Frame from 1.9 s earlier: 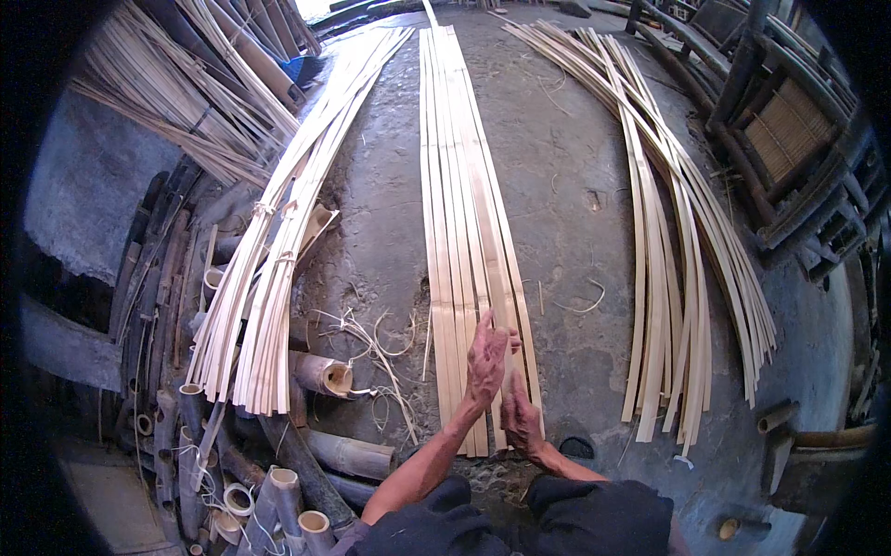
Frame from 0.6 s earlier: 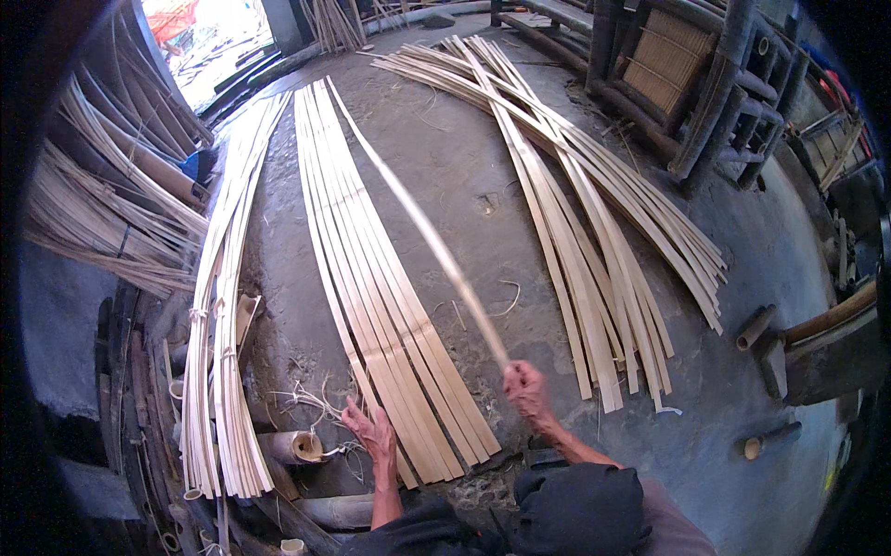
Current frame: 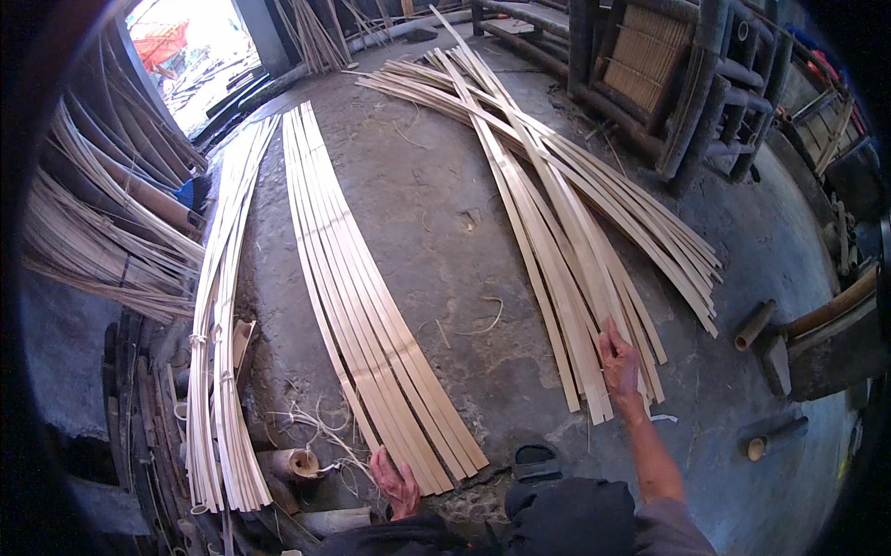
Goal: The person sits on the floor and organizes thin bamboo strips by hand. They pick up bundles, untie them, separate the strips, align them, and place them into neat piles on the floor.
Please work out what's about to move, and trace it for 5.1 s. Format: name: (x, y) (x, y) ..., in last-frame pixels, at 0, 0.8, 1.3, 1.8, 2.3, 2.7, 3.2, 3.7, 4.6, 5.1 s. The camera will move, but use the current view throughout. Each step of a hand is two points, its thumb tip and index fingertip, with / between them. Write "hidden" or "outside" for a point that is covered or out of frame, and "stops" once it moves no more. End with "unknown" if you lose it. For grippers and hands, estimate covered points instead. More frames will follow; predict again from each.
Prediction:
thin bamboo strip: (379, 281) (383, 289) (475, 217) (583, 156) (600, 154) hidden hidden hidden hidden hidden
thin bamboo strip: (370, 284) (370, 284) (370, 284) (370, 284) (370, 284) (370, 284) (370, 284) (378, 291) (506, 212) hidden
left hand: (402, 466)/(381, 450) (426, 512)/(407, 493) (427, 512)/(406, 493) (420, 512)/(397, 494) (413, 519)/(390, 504) (421, 519)/(400, 500) (418, 465)/(406, 447) (442, 435)/(420, 416) (440, 437)/(409, 416) (471, 429)/(449, 414)
right hand: (603, 338)/(611, 323) (459, 418)/(462, 395) (559, 338)/(562, 336) (662, 255)/(667, 242) (694, 227)/(698, 220) (601, 262)/(601, 256) (438, 431)/(440, 395) (450, 405)/(452, 396) (545, 332)/(556, 316) (478, 395)/(482, 378)

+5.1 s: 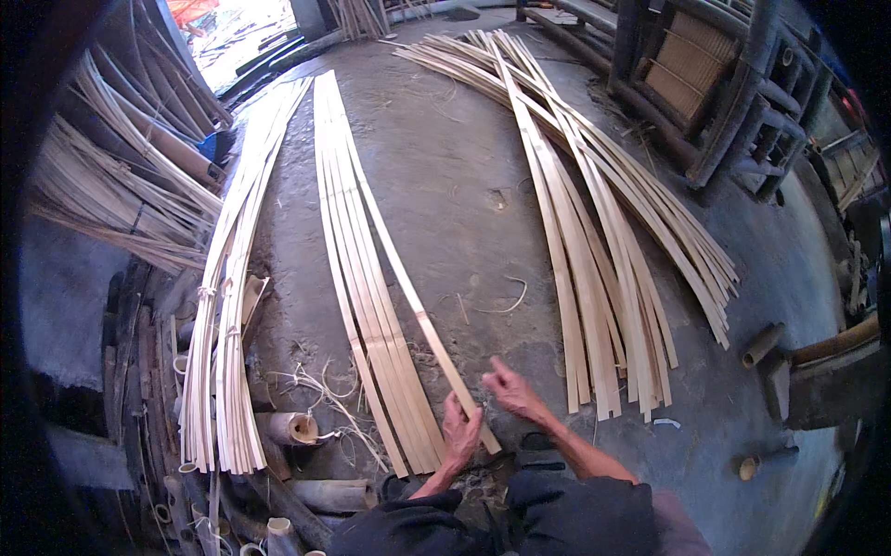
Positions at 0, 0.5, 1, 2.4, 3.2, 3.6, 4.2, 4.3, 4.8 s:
thin bamboo strip: (394, 261) (504, 182) (619, 167) hidden hidden hidden hidden hidden hidden
thin bamboo strip: (376, 271) (376, 271) (382, 266) (409, 266) (591, 176) (597, 209) hidden hidden hidden
thin bamboo strip: (366, 271) (366, 271) (366, 271) (366, 271) (366, 271) (357, 276) (412, 254) (463, 207) (590, 151)
left hand: (479, 409)/(459, 392) (468, 430)/(453, 406) (442, 431)/(436, 412) (456, 421)/(436, 395) (425, 426)/(400, 402) (425, 425)/(416, 399) (454, 414)/(436, 385) (452, 417)/(438, 388) (457, 429)/(455, 407)
right hand: (491, 376)/(497, 359) (568, 318)/(575, 303) (687, 271)/(694, 257) (471, 372)/(468, 377) (626, 310)/(638, 298) (627, 315)/(641, 301) (484, 379)/(480, 385) (529, 353)/(527, 352) (662, 278)/(667, 266)

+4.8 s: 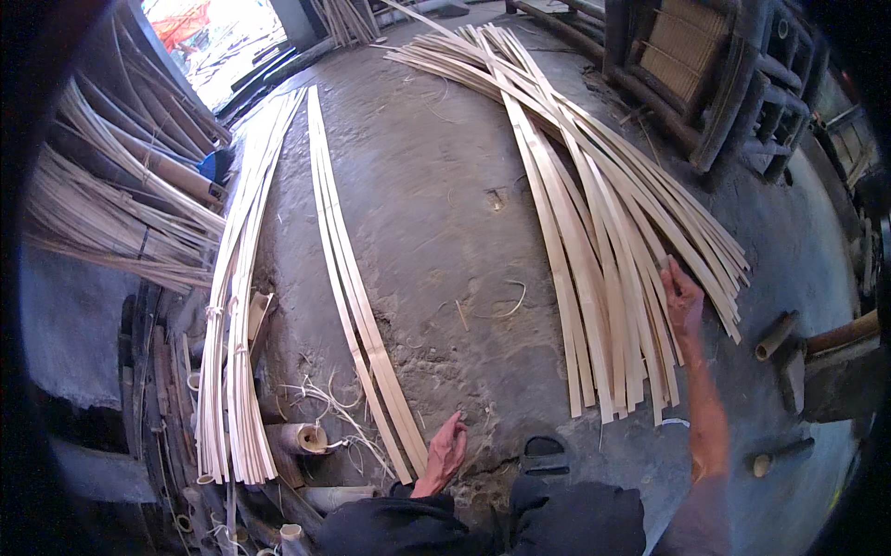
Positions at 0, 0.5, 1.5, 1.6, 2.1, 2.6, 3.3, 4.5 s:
thin bamboo strip: (585, 143) (639, 147) hidden hidden hidden hidden hidden hidden
thin bamboo strip: (358, 278) (358, 278) (358, 278) (369, 306) (491, 207) (540, 187) hidden hidden
thin bamboo strip: (348, 278) (348, 278) (348, 278) (348, 278) (348, 278) (348, 278) (373, 280) (625, 150)
thin bamboo strip: (337, 278) (337, 278) (337, 278) (337, 278) (337, 278) (337, 278) (364, 284) (371, 279)
left hand: (462, 434)/(460, 412) (453, 441)/(453, 423) (409, 436)/(388, 423) (412, 431)/(396, 419) (415, 431)/(407, 422) (409, 435)/(403, 428) (457, 435)/(456, 424) (455, 438)/(455, 437)
right hand: (667, 274)/(672, 260) (727, 234)/(730, 224) (423, 428)/(426, 423) (421, 425)/(427, 422) (521, 352)/(528, 337) (563, 322)/(583, 300) (474, 400)/(473, 397) (707, 241)/(711, 230)

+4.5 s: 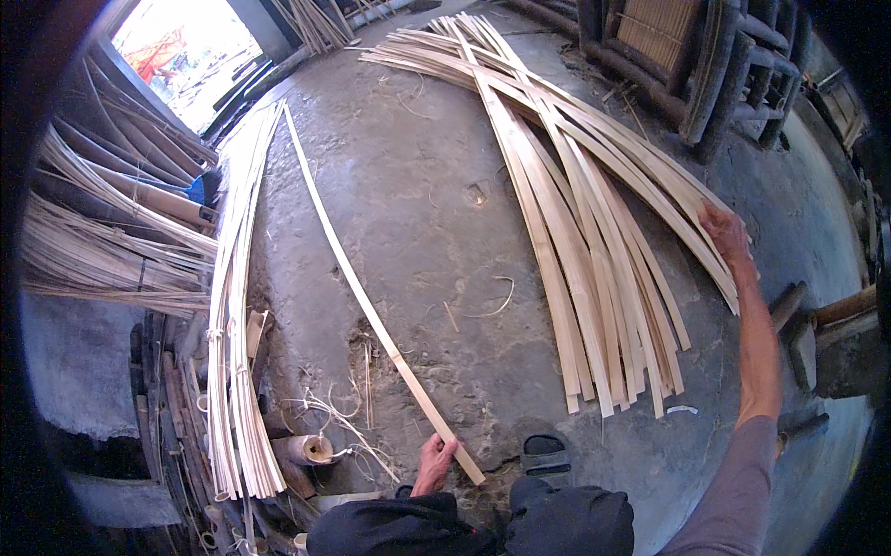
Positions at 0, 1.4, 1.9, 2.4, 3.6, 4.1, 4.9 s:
thin bamboo strip: (356, 289) (539, 146) (571, 176) hidden hidden hidden hidden
fanned tied bundle of bamboo strips: (219, 306) (219, 306) (219, 306) (219, 306) (196, 329) (220, 340) (220, 340)
narrow bundle of bamboo strips: (237, 320) (237, 320) (237, 320) (237, 320) (237, 320) (237, 320) (228, 336)
thin bamboo binding tie: (235, 374) (235, 374) (235, 374) (235, 374) (235, 374) (235, 374) (235, 397)
left hand: (456, 440)/(456, 439) (487, 444)/(489, 435) (458, 457)/(460, 449) (235, 438)/(224, 431) (201, 439)/(211, 442) (219, 427)/(199, 422) (293, 452)/(251, 428)
right hand: (701, 217)/(705, 204) (606, 295)/(618, 269) (619, 273)/(624, 267) (569, 295)/(572, 276) (449, 443)/(448, 440) (445, 442)/(445, 439) (355, 381)/(367, 377)

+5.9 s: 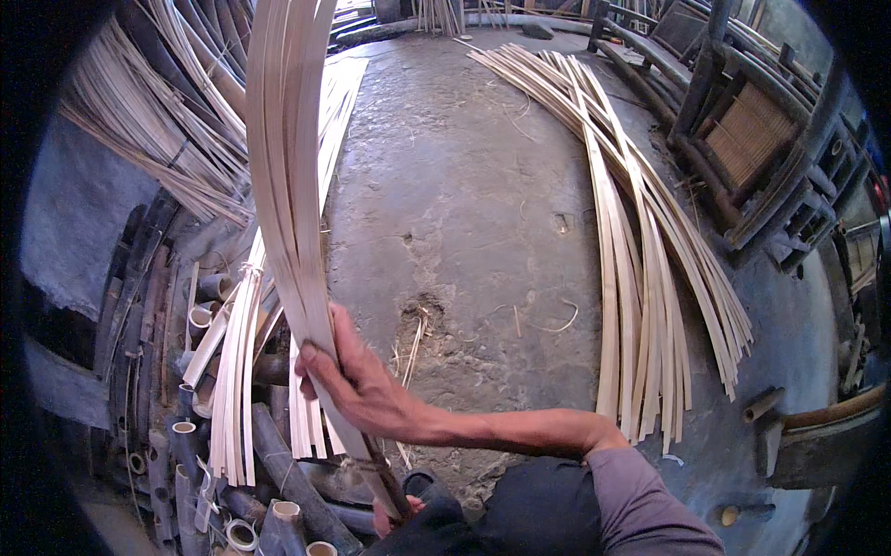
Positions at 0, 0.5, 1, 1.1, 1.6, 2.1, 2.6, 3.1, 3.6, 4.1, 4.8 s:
narrow bundle of bamboo strips: (294, 236) (357, 228) (397, 273) (392, 281) (395, 300) (397, 297) (393, 297) (392, 304) (406, 297) (396, 300) (398, 301)
thin bamboo binding tie: (370, 466) (375, 406) (405, 396) (402, 399) (402, 397) (405, 399) (401, 394) (408, 396) (414, 398) (415, 386) (410, 377)
left hand: (412, 500)/(393, 474) (415, 469)/(415, 463) (435, 459)/(436, 468) (434, 460)/(436, 470) (438, 476)/(436, 466) (442, 478)/(438, 465) (444, 477)/(435, 463) (444, 478)/(433, 464) (450, 474)/(437, 459) stops
right hand: (306, 351)/(303, 323) (347, 269)/(346, 267) (426, 312)/(424, 318) (438, 331)/(439, 334) (426, 385)/(422, 374) (425, 398)/(428, 390) (407, 380)/(422, 383) (403, 405)/(409, 406) (440, 419)/(445, 413) (443, 371)/(436, 362) (424, 375)/(428, 365)

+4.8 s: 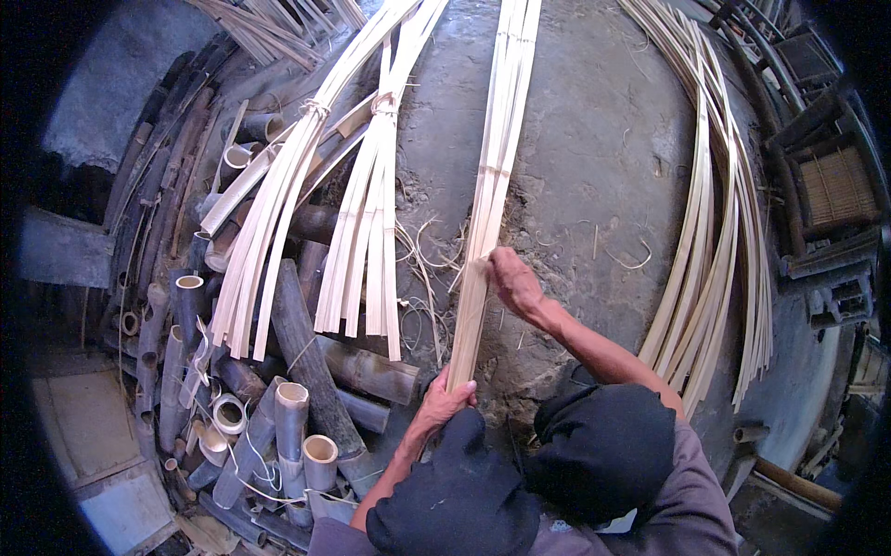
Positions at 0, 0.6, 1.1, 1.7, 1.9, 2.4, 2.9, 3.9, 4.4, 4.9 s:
narrow bundle of bamboo strips: (493, 178) (491, 178) (491, 177) (479, 173) (503, 165) (529, 149) (596, 156) (627, 166) (608, 172) (612, 164)
thin bamboo binding tie: (479, 265) (480, 271) (472, 274) (495, 157) hidden hidden hidden hidden hidden hidden
left hand: (475, 383)/(470, 369) (474, 382)/(471, 372) (474, 382)/(470, 372) (467, 383)/(463, 378) (481, 385)/(475, 378) (508, 327)/(502, 318) (601, 283)/(592, 291) (562, 317)/(554, 311) (552, 334)/(556, 346) (566, 322)/(570, 331)
right hand: (486, 267)/(493, 258) (509, 272)/(503, 273) (472, 278)/(477, 267) (547, 182)/(517, 163) (518, 232)/(509, 230) (542, 211)/(518, 199) (564, 341)/(561, 330) (579, 361)/(587, 354) (551, 364)/(551, 344) (560, 372)/(576, 345)

